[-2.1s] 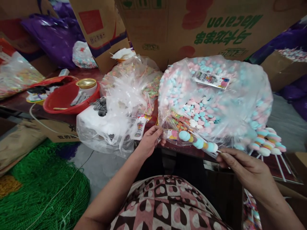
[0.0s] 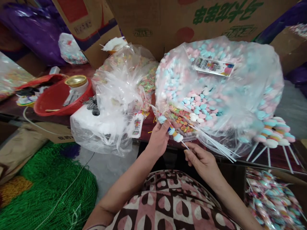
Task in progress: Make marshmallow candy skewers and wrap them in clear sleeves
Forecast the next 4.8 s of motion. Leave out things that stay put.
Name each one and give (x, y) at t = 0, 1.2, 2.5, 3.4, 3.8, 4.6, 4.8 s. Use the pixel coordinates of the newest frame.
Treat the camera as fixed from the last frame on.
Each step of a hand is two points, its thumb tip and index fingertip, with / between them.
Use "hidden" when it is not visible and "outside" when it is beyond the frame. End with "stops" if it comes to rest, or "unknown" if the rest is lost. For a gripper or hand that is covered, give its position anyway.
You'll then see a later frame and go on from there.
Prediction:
clear printed plastic sleeve: (158, 114) (157, 107) (151, 116) (158, 117) (158, 118) (165, 123) (167, 124)
left hand: (172, 120)/(172, 122) (163, 120)/(171, 118) (155, 114)/(163, 119) (168, 122)/(171, 124) (167, 122)/(171, 120) (171, 124)/(177, 125) (167, 125)/(178, 126)
right hand: (186, 149)/(181, 146) (182, 147)/(179, 152) (182, 152)/(178, 155) (180, 153)/(177, 150) (182, 150)/(177, 151) (182, 151)/(179, 156) (182, 150)/(180, 156)

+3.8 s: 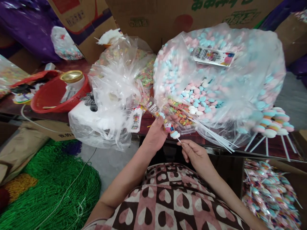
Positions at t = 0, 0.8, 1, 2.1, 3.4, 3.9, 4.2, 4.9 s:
pastel marshmallow candy skewer: (170, 128) (172, 128) (173, 128) (175, 131) (180, 130) (180, 130) (182, 131) (180, 128)
clear printed plastic sleeve: (156, 111) (163, 116) (165, 116) (174, 118) (184, 121) (184, 120) (185, 120) (180, 116)
left hand: (165, 115)/(170, 113) (169, 116)/(175, 118) (166, 117)/(176, 118) (183, 133)/(181, 129) (185, 135)/(187, 127) (183, 132)/(182, 124) (183, 134)/(182, 124) (183, 132)/(177, 125)
right hand: (181, 143)/(176, 144) (181, 143)/(178, 148) (181, 142)/(179, 148) (183, 132)/(182, 134) (185, 133)/(183, 136) (185, 133)/(182, 130) (187, 131)/(184, 130) (186, 134)/(185, 129)

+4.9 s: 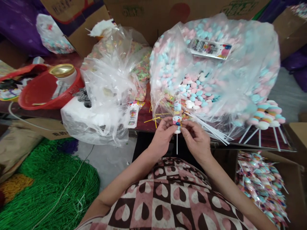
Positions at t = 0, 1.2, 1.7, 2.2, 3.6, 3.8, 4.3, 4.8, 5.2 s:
pastel marshmallow candy skewer: (177, 122) (172, 116) (169, 120) (171, 117) (181, 122) (181, 124) (181, 123) (183, 124) (186, 122)
clear printed plastic sleeve: (177, 110) (164, 108) (159, 109) (166, 109) (184, 115) (186, 117) (183, 117) (187, 118) (191, 115)
left hand: (179, 125)/(174, 119) (175, 124)/(172, 126) (167, 107)/(170, 107) (181, 120)/(176, 114) (179, 124)/(179, 117) (182, 128)/(184, 122) (183, 127)/(179, 120) (182, 129)/(181, 121) (185, 128)/(184, 119)
right hand: (183, 128)/(182, 123) (182, 129)/(177, 130) (180, 133)/(177, 129) (181, 133)/(177, 127) (184, 128)/(184, 131) (185, 127)/(184, 130) (186, 126)/(182, 124) (188, 130)/(186, 130) (189, 131)/(187, 129)

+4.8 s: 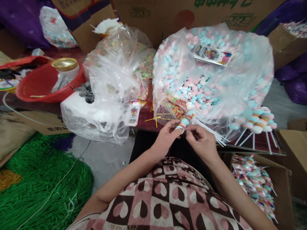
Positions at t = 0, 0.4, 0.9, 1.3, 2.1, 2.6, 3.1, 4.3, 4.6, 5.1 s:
pastel marshmallow candy skewer: (183, 124) (187, 122) (185, 122) (182, 124) (182, 125) (182, 125) (181, 126) (184, 126) (184, 126) (188, 128)
left hand: (183, 129)/(181, 121) (186, 127)/(185, 119) (186, 129)/(183, 121) (186, 129)/(180, 123) (186, 131)/(180, 122) (186, 132)/(180, 123) (183, 133)/(180, 123) (183, 131)/(182, 125) (184, 132)/(182, 125) (187, 134)/(185, 126)
right hand: (188, 130)/(186, 130) (189, 131)/(187, 129) (190, 127)/(187, 127) (188, 132)/(185, 134) (187, 129)/(184, 127) (188, 129)/(183, 127) (187, 131)/(184, 131) (189, 132)/(186, 130) (189, 131)/(185, 131) (192, 134)/(190, 136)

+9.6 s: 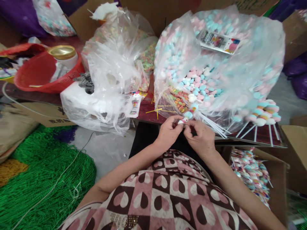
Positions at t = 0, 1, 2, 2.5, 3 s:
left hand: (183, 124)/(183, 118) (190, 123)/(188, 120) (188, 123)/(185, 119) (189, 126)/(191, 119) (191, 125)/(184, 113)

